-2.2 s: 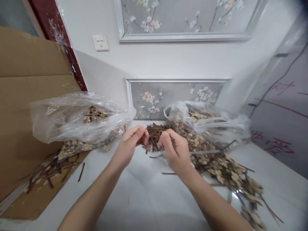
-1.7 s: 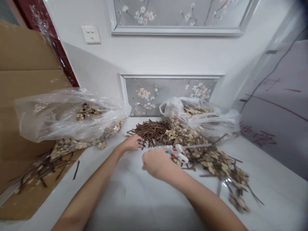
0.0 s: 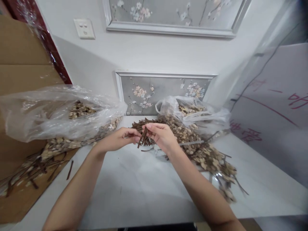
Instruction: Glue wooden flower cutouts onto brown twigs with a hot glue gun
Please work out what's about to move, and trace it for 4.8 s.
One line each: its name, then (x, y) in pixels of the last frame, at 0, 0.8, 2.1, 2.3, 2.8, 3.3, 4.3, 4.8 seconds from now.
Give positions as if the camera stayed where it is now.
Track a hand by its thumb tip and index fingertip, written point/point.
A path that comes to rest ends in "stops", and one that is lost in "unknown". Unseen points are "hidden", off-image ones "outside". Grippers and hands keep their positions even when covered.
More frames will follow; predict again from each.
pair of brown twigs: (142, 138) (146, 133) (147, 134) (147, 134) (148, 133) (148, 134) (143, 137) (143, 138)
left hand: (141, 137)/(140, 142) (149, 136)/(148, 140) (149, 139)/(146, 144) (150, 141)/(146, 145) (151, 137)/(147, 132) (150, 138)/(147, 138) (149, 134)/(146, 135) (149, 138)/(145, 139)
right hand: (148, 125)/(145, 126) (150, 124)/(148, 125) (150, 125)/(152, 126) (151, 125)/(154, 120) (152, 123)/(152, 122) (151, 124)/(152, 123) (149, 126)/(150, 124) (148, 128)/(149, 126)

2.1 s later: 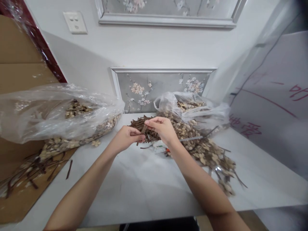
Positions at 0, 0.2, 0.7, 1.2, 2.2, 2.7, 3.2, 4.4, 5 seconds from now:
pair of brown twigs: (143, 131) (144, 131) (145, 130) (145, 131) (140, 135) (140, 136) (140, 139) hidden (105, 143)
left hand: (146, 137)/(143, 141) (147, 138)/(144, 142) (148, 134)/(145, 129) (147, 135)/(145, 135) (146, 131)/(143, 132) (146, 135)/(143, 136) (146, 138)/(146, 138) unknown
right hand: (147, 122)/(149, 122) (147, 122)/(151, 117) (149, 120)/(148, 119) (148, 121)/(148, 120) (145, 123)/(146, 121) (144, 125)/(146, 123) (144, 129)/(144, 121) (159, 151)/(152, 147) (175, 171)/(173, 150)

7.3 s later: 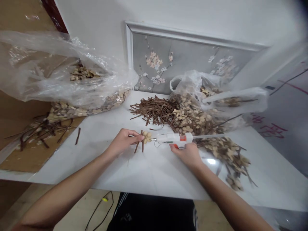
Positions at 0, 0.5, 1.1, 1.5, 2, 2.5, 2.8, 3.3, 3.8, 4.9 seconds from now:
white hot glue gun with orange trigger: (178, 139) (177, 140) (176, 140) (176, 140) (177, 141) (178, 140) (177, 140) (178, 140) (178, 140) (179, 132)
right hand: (171, 144)/(178, 152) (174, 145)/(178, 152) (173, 146)/(179, 154) (174, 146)/(179, 154) (174, 147)/(175, 147) (174, 145)/(179, 152) (174, 146)/(179, 153) (174, 146)/(180, 154) (174, 146)/(181, 154) (181, 141)/(190, 134)

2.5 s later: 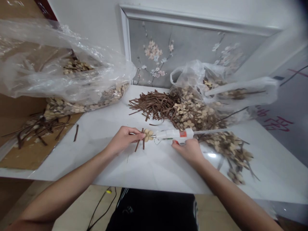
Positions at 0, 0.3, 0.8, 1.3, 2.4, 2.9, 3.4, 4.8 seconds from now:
white hot glue gun with orange trigger: (178, 135) (177, 135) (178, 135) (179, 135) (180, 127) hidden hidden hidden
pale wooden flower cutout: (148, 135) (148, 136) (148, 135) (148, 135) (149, 134) (198, 136) (183, 116) (172, 105)
pair of brown twigs: (141, 143) (141, 144) (141, 144) (140, 143) (141, 142) (173, 150) (153, 130) (153, 131)
left hand: (146, 135)/(145, 138) (147, 136)/(146, 138) (146, 135)/(146, 138) (146, 135)/(145, 137) (148, 135)/(146, 138) (190, 141)/(187, 154) (166, 122)/(156, 134) (169, 123)/(152, 133)
right hand: (175, 141)/(179, 147) (174, 141)/(180, 148) (174, 141)/(181, 149) (175, 141)/(182, 150) (182, 136)/(191, 129) (209, 128)/(171, 114) (191, 98)/(172, 117) (177, 108)/(159, 100)

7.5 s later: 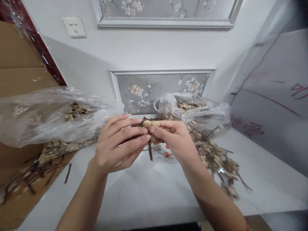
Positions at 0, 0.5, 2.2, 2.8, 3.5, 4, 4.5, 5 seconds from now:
pale wooden flower cutout: (151, 128) (152, 125) (159, 118) (148, 123) (150, 125) (147, 180) (149, 179) (150, 182)
pair of brown twigs: (149, 145) (147, 137) (152, 129) (144, 136) (147, 159) (148, 168) (149, 167) (150, 169)
left hand: (145, 140)/(150, 141) (145, 138)/(136, 139) (86, 108)/(87, 118) (147, 122)/(145, 137) (65, 105)/(67, 108) (138, 140)/(135, 140) (141, 175)/(145, 174) (143, 182)/(148, 181)
right hand: (149, 127)/(144, 127) (152, 123)/(146, 121) (159, 118)/(155, 113) (150, 122)/(146, 118) (153, 137)/(148, 126) (149, 199)/(143, 182) (152, 189)/(147, 176) (157, 177)/(155, 176)

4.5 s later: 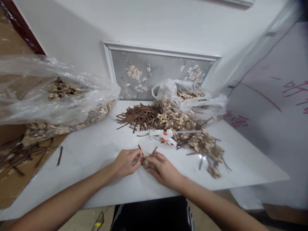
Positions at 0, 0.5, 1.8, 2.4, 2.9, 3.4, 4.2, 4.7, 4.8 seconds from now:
pale wooden flower cutout: (146, 162) (148, 165) (145, 171) stops
pair of brown twigs: (147, 151) (149, 154) (146, 158) stops
left hand: (139, 158)/(142, 158) (140, 164)/(146, 163) (150, 121)/(154, 120) (95, 95)/(95, 94) (39, 74)/(89, 94) (31, 73)/(130, 95) (132, 138)/(145, 106) (108, 93)/(154, 117) (101, 90)/(154, 118)
right hand: (149, 171)/(144, 160) (155, 160)/(153, 160) (154, 103)/(138, 99) (155, 99)/(130, 92) (135, 112)/(135, 104) (137, 115)/(130, 104) (160, 101)/(154, 98) (158, 102)/(151, 106) (167, 95)/(160, 100)

